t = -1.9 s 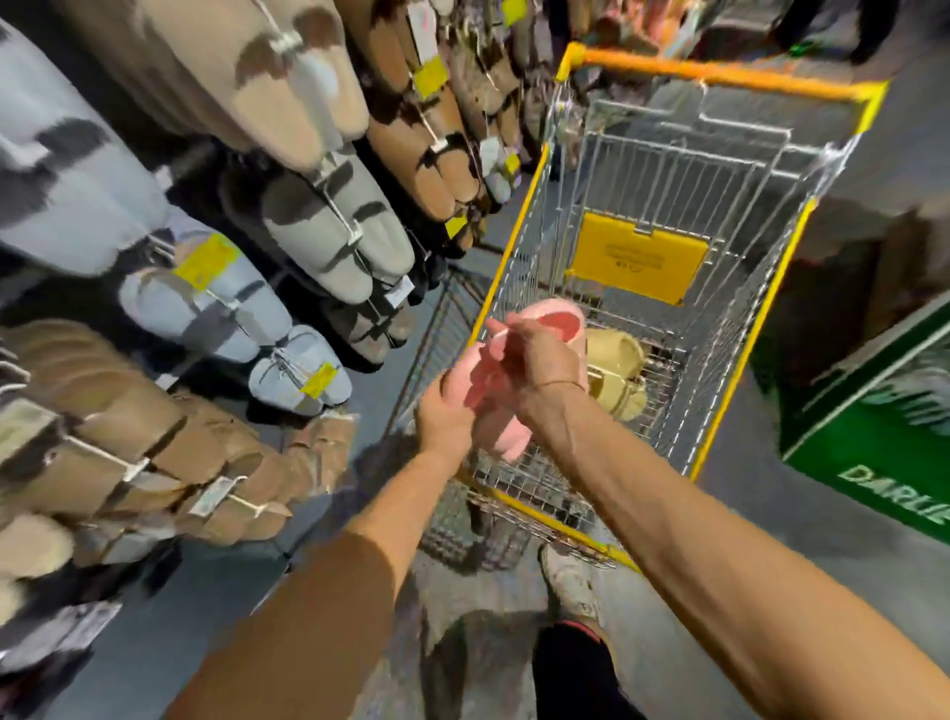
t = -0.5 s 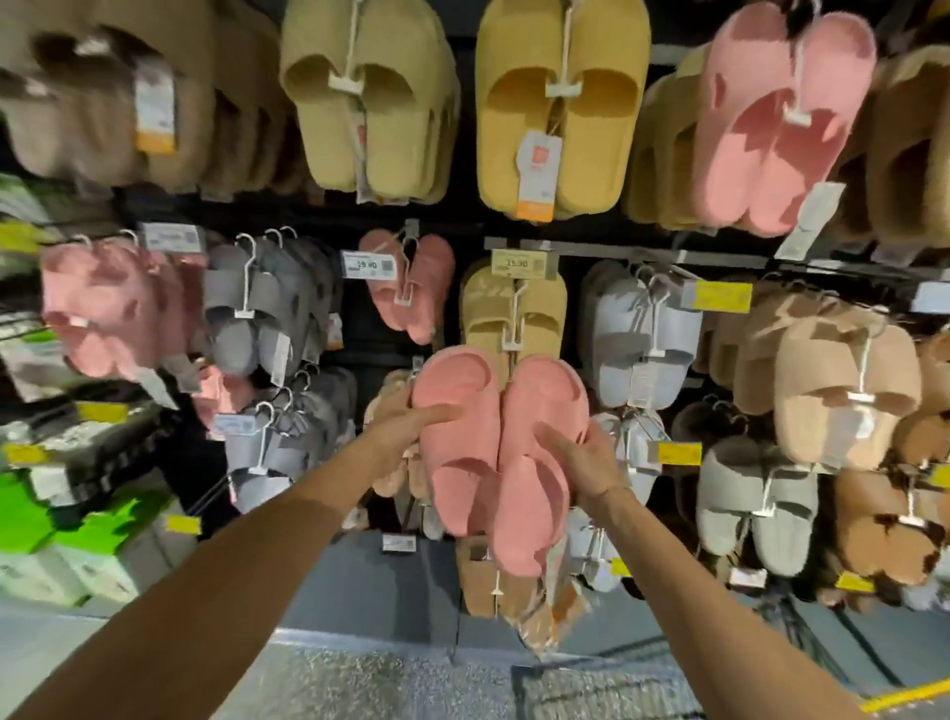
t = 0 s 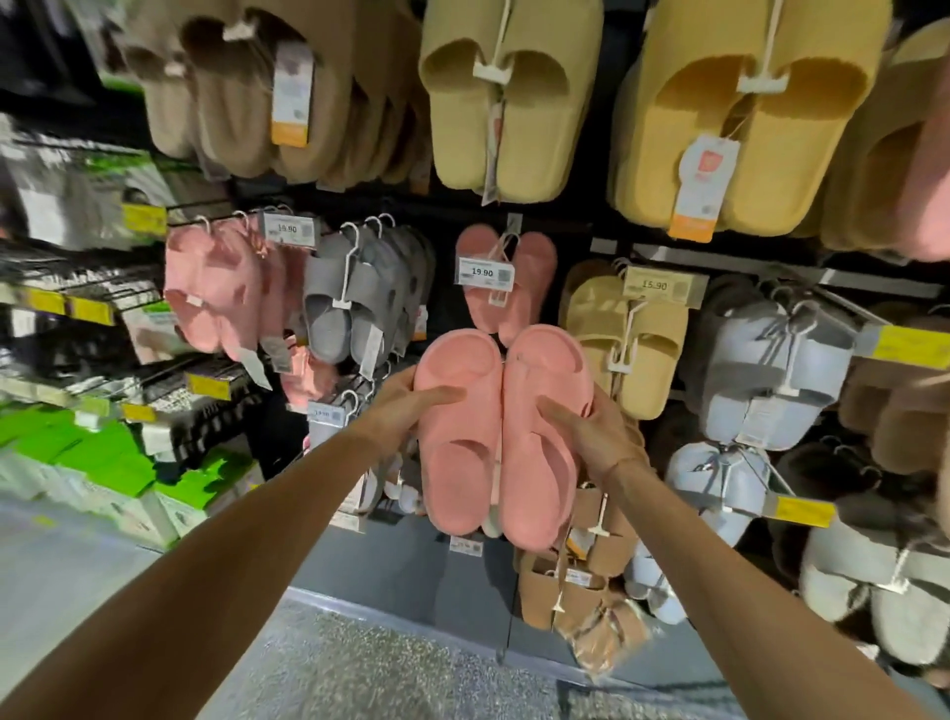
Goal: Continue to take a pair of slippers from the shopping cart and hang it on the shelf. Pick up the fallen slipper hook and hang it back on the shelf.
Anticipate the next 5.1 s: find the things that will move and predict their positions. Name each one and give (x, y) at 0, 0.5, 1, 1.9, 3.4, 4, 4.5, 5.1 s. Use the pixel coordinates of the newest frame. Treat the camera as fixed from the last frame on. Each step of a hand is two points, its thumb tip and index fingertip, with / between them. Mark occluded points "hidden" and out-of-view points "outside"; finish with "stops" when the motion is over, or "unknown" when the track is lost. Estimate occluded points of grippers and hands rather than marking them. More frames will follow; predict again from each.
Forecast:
pair of pink slippers: (502, 434) (509, 445) (526, 598) outside outside outside outside outside
white plastic slipper hook: hidden outside outside outside outside outside outside (411, 709)
left hand: (465, 395)/(457, 375) (474, 411)/(466, 392) (505, 544)/(501, 524) outside outside outside outside outside
right hand: (548, 408)/(561, 386) (546, 423)/(561, 403) (560, 578)/(581, 569) outside outside outside outside outside

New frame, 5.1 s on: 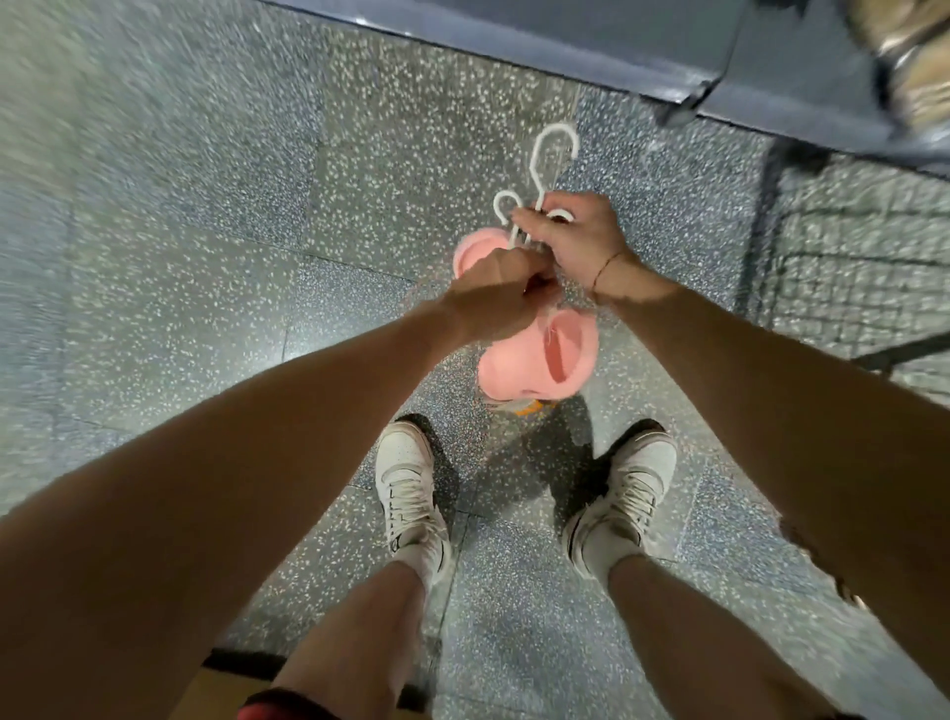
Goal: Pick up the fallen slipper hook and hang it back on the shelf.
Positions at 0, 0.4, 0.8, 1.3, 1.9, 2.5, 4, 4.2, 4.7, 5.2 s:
pair of pink slippers: (522, 327) (641, 28) hidden hidden hidden hidden hidden hidden hidden hidden
white plastic slipper hook: (537, 193) outside hidden hidden hidden hidden hidden hidden hidden hidden
left hand: (554, 289)/(547, 296) outside unknown
right hand: (515, 216)/(532, 235) outside unknown

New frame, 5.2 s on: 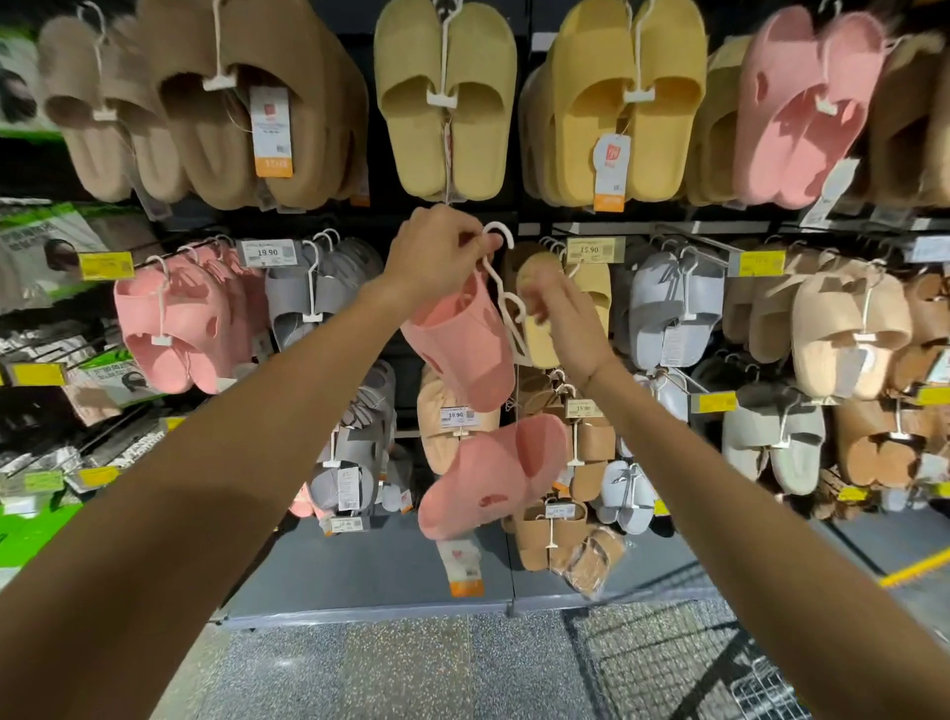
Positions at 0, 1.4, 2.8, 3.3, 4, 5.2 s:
pair of pink slippers: (482, 408) (462, 398) (482, 406) (438, 415) (454, 357) (449, 320)
white plastic slipper hook: (505, 297) (452, 356) (485, 372) (436, 388) (458, 338) (447, 309)
left hand: (495, 233)/(475, 261) (459, 315)/(427, 330) (502, 306)/(467, 330) (455, 325)/(426, 342) (443, 309)/(438, 310) (428, 287)/(428, 279)
right hand: (528, 274)/(524, 308) (526, 313)/(534, 305) (501, 333)/(507, 325) (463, 326)/(464, 336) (472, 299)/(474, 304) (460, 277)/(457, 259)

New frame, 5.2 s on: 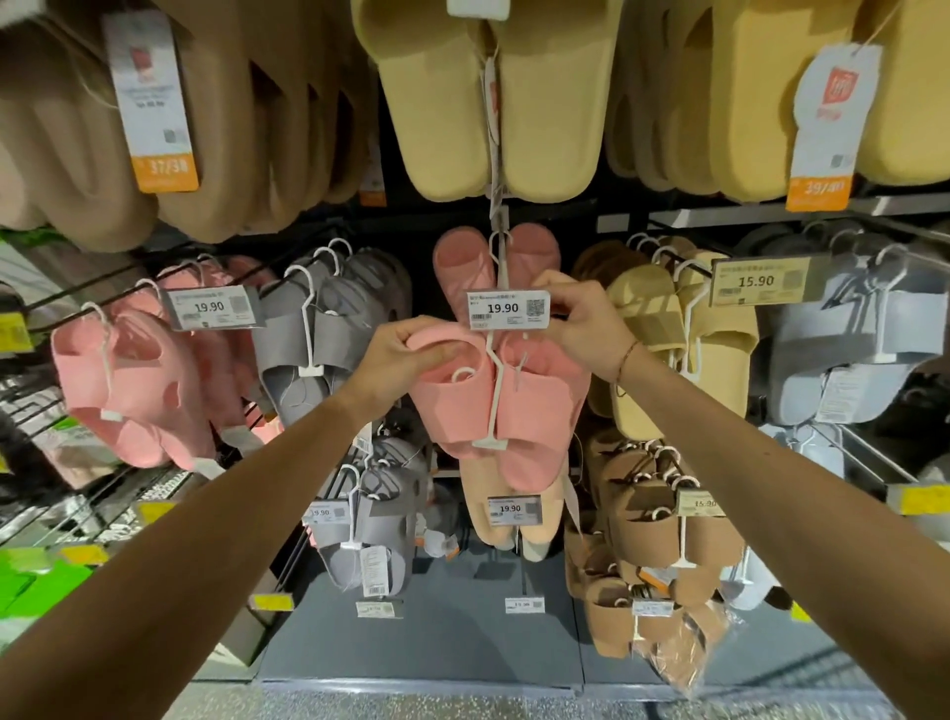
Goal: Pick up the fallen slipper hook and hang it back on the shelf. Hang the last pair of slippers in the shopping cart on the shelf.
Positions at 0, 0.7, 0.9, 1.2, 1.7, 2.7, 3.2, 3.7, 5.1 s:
pair of pink slippers: (499, 401) (502, 361) (503, 322) (510, 309) (521, 286) hidden hidden hidden hidden
white plastic slipper hook: (494, 383) (501, 347) (501, 299) (503, 291) (506, 278) hidden hidden hidden hidden
left hand: (462, 349)/(463, 332) (457, 320)/(452, 303) (440, 298)/(404, 280) unknown
right hand: (515, 330)/(510, 300) (508, 277)/(511, 287) (521, 298)/(535, 270) unknown

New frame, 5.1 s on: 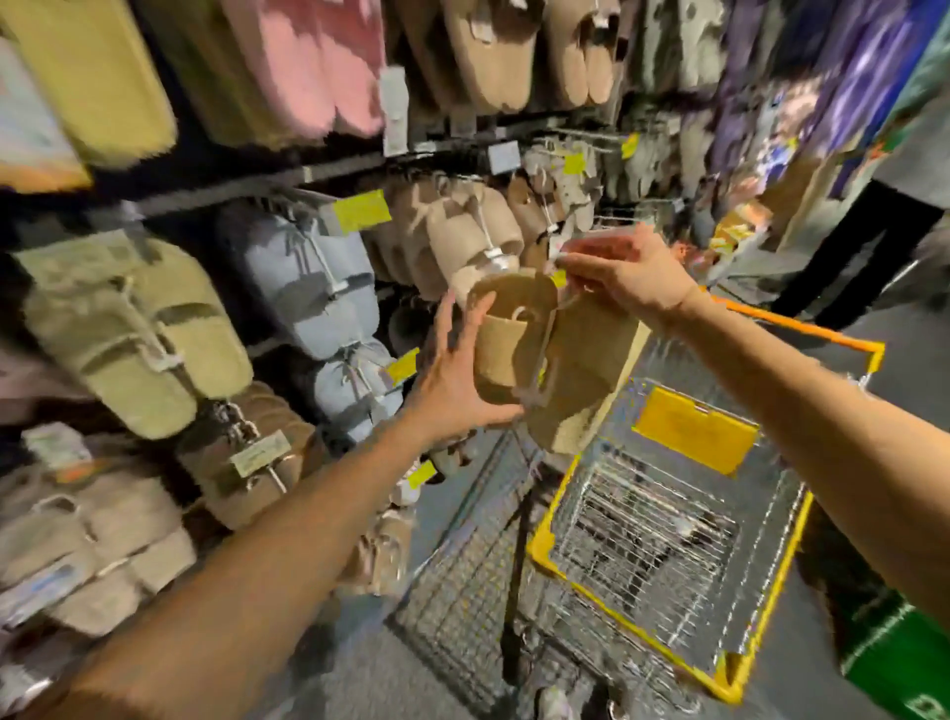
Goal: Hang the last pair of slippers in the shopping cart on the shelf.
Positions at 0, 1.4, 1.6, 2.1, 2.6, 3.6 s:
pair of yellow slippers with hanger: (546, 356) outside outside (35, 629) (4, 554) outside
left hand: (526, 412)/(489, 298) outside outside outside outside outside
right hand: (557, 263)/(566, 282) outside outside outside outside outside

